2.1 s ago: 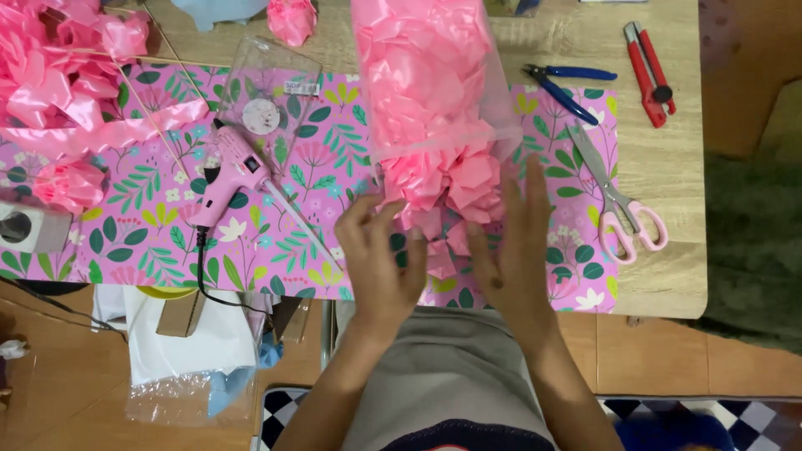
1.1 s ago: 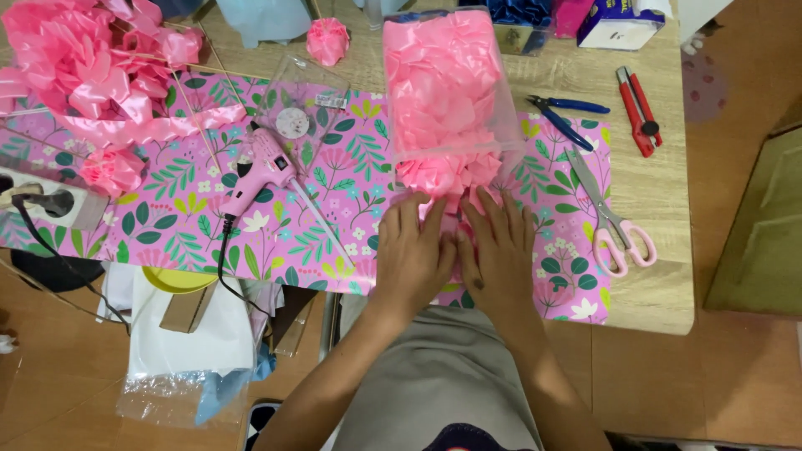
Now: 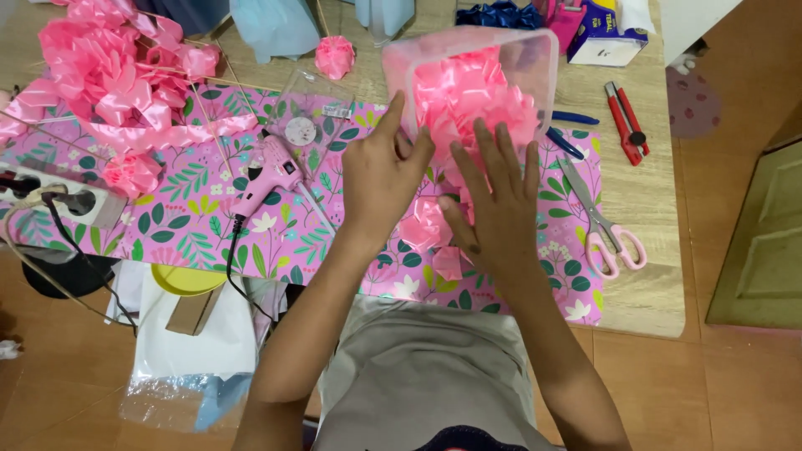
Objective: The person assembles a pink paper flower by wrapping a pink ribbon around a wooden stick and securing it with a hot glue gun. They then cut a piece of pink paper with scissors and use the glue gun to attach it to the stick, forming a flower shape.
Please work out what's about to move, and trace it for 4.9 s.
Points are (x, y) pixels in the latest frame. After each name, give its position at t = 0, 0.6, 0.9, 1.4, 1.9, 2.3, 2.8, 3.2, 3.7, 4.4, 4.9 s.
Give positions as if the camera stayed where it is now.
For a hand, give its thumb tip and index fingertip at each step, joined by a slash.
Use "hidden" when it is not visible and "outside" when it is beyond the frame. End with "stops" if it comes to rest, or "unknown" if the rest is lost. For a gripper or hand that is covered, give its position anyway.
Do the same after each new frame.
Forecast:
clear plastic container of pink petals: (471, 93) (443, 63) (464, 55) (463, 44) stops
pile of loose pink ribbon petals: (445, 225) (463, 212) (465, 209) (466, 202) (403, 161) (407, 165) (412, 165) (408, 165) (407, 153) (418, 155) (495, 144)
left hand: (424, 135)/(403, 100) (385, 26)/(375, 6) (424, 88)/(398, 31) (505, 273)/(515, 220) (428, 184)/(433, 156) (435, 192)/(445, 158) (444, 192)/(442, 160) (423, 193)/(437, 157) (425, 177)/(438, 152) (420, 187)/(429, 170) (420, 171)/(420, 163)
right hand: (437, 198)/(452, 143) (492, 197)/(492, 173) (528, 185)/(518, 165) (532, 188)/(523, 167) (493, 167)/(498, 135) (496, 149)/(503, 150) (454, 179)/(467, 144) (487, 173)/(518, 113) (440, 202)/(457, 194) (435, 190)/(438, 169) (468, 167)/(472, 156)

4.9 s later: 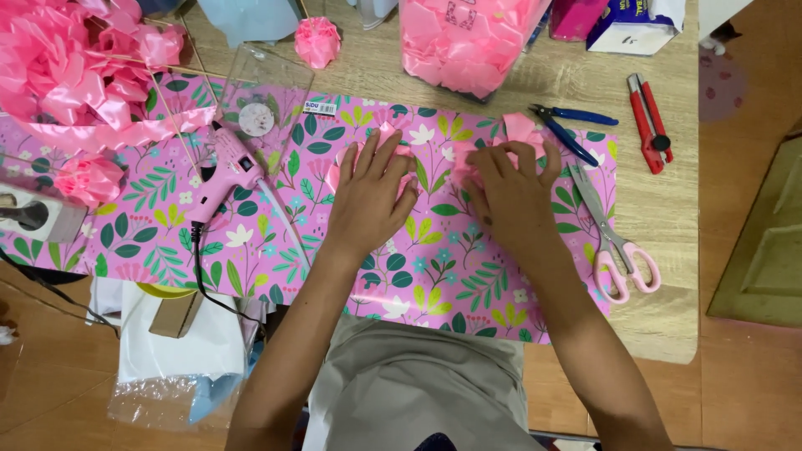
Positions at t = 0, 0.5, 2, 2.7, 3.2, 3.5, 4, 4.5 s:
pile of loose pink ribbon petals: (499, 153) (506, 156) (506, 155) (507, 155) (512, 150) (514, 148) (521, 139) (521, 139)
left hand: (412, 183)/(412, 172) (419, 218)/(421, 152) (425, 181)/(409, 151) (426, 180)/(410, 151) (425, 181)/(409, 151) (426, 182)/(410, 152) (423, 181)/(408, 150) (406, 183)/(411, 147)
right hand: (467, 177)/(472, 165) (426, 221)/(397, 204) (526, 175)/(517, 143) (512, 212)/(527, 155) (524, 168)/(528, 144) (521, 155)/(519, 137) (490, 220)/(508, 203) (420, 218)/(412, 195)

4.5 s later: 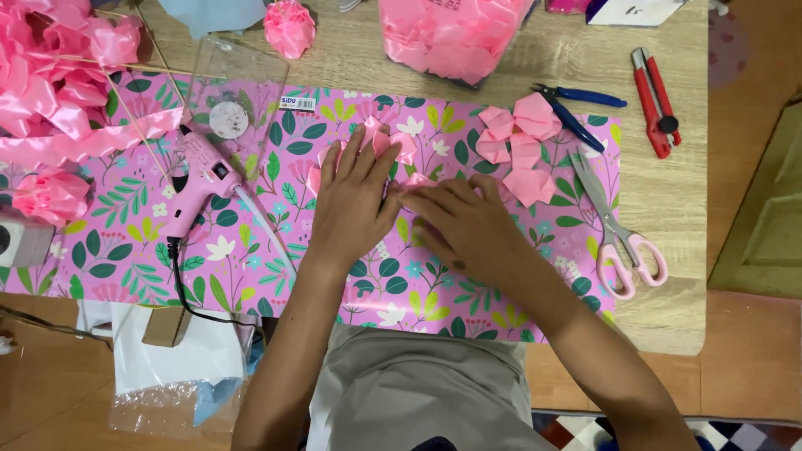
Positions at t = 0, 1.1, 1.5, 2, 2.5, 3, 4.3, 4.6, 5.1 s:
pile of loose pink ribbon petals: (520, 144) (506, 137) (509, 160) (501, 157) (487, 158) (487, 158) (486, 157) (476, 149) (471, 153)
left hand: (395, 185)/(400, 146) (389, 193)/(385, 171) (375, 189)/(344, 170) (370, 214)/(347, 194) (354, 222)/(352, 204) (346, 221)/(346, 213) (358, 220)/(346, 210) (367, 225)/(350, 210) (348, 226)/(353, 208)
right hand: (412, 225)/(402, 200) (465, 180)/(458, 152) (390, 183)/(358, 149) (405, 174)/(398, 137) (363, 240)/(355, 182) (369, 256)/(376, 180) (393, 202)/(400, 164) (410, 178)/(410, 163) (412, 190)/(400, 160)

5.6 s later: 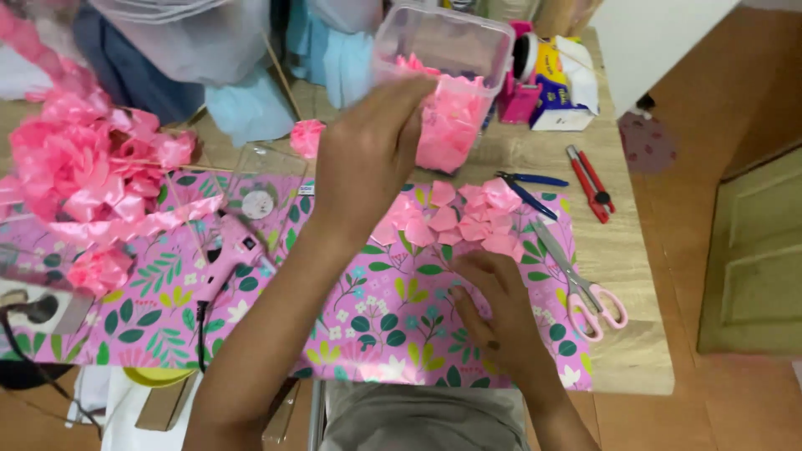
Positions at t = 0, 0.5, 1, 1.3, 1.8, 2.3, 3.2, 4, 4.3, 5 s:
pink hot glue gun: (232, 248) (232, 248) (232, 248) (232, 248) (232, 248) (232, 248) (232, 248) (227, 243) (212, 247) (393, 436)
pile of loose pink ribbon petals: (464, 215) (464, 215) (464, 215) (493, 204) (493, 204) (463, 207) (451, 244) stops
pink ribbon petal: hidden hidden hidden hidden hidden hidden (371, 333) (376, 330) (391, 343) (456, 400)
left hand: (409, 104)/(433, 89) (455, 198)/(445, 170) (531, 214)/(518, 192) (540, 221)/(523, 179) unknown
right hand: (457, 285)/(449, 257) (538, 258)/(526, 237) (512, 213)/(507, 206) (493, 220)/(505, 190) (475, 224)/(485, 190) (465, 234)/(470, 201) (529, 377)/(569, 396) (404, 321)/(400, 293) (415, 332)/(415, 317) (460, 378)/(450, 358)

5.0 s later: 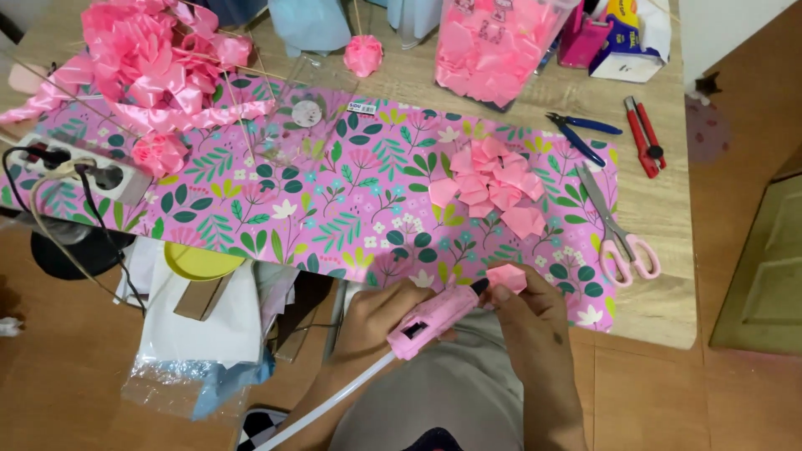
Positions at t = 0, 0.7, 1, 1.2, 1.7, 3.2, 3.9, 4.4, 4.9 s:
pink hot glue gun: (432, 318) (438, 323) (433, 320) (412, 292) (294, 157) (286, 164) stops
pink ribbon petal: (506, 277) (512, 287) (514, 286) (506, 285) (518, 262) (499, 269) (500, 271) stops
pink ribbon petal: (442, 192) (442, 192) (442, 192) (442, 192) (442, 192) (444, 274) (449, 268) stops
left hand: (460, 332)/(430, 305) (460, 333)/(427, 314) (444, 320)/(425, 311) (419, 297)/(413, 285) (288, 189)/(268, 153) (469, 273)/(462, 262) (475, 268)/(470, 256) stops
right hand: (496, 288)/(488, 271) (490, 293)/(484, 281) (493, 292)/(485, 289) (491, 291)/(480, 287) (507, 269)/(501, 258) (470, 278)/(469, 286) (474, 282)/(474, 295) (475, 279)/(475, 290) (467, 279)/(474, 288)

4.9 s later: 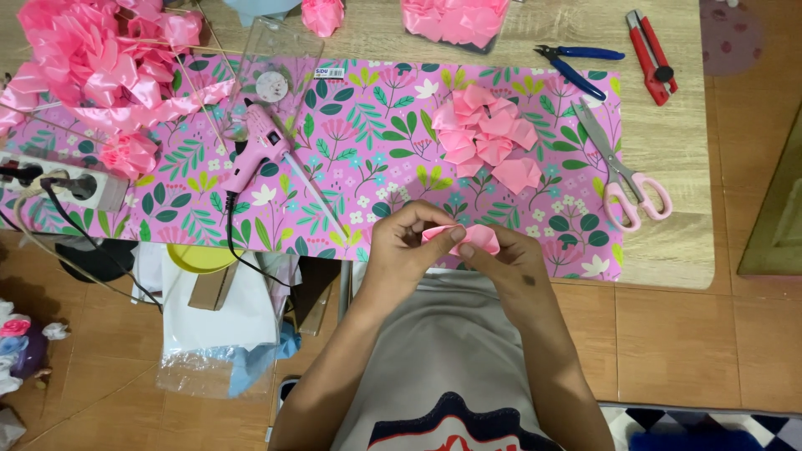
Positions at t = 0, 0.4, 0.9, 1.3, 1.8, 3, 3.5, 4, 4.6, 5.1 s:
pink-handled scissors: (618, 170) (618, 170) (618, 170) (618, 170) (614, 179) (477, 297) (478, 291) (480, 290) (482, 290) (487, 290)
pink ribbon petal: (479, 239) (480, 239) (477, 236) (468, 251) (427, 219) (372, 216) (379, 214) (379, 215) (382, 214) (388, 214)
pink ribbon petal: (440, 234) (441, 234) (435, 233) (435, 254) (397, 236) (351, 242) stops
left hand: (462, 232)/(455, 222) (463, 238)/(452, 251) (460, 236)/(452, 249) (458, 262)/(451, 263) (417, 234)/(417, 243) (372, 235)/(380, 237) (377, 237)/(383, 240) (375, 236)/(382, 245) (376, 235)/(385, 239) (378, 234)/(385, 236)
right hand: (454, 246)/(463, 254) (460, 249)/(466, 249) (449, 246)/(458, 244) (454, 276)/(467, 239) (618, 217)/(630, 180) (505, 325)/(487, 291) (512, 325)/(499, 293) (514, 324)/(499, 293) (517, 324)/(507, 297) (523, 322)/(510, 296)

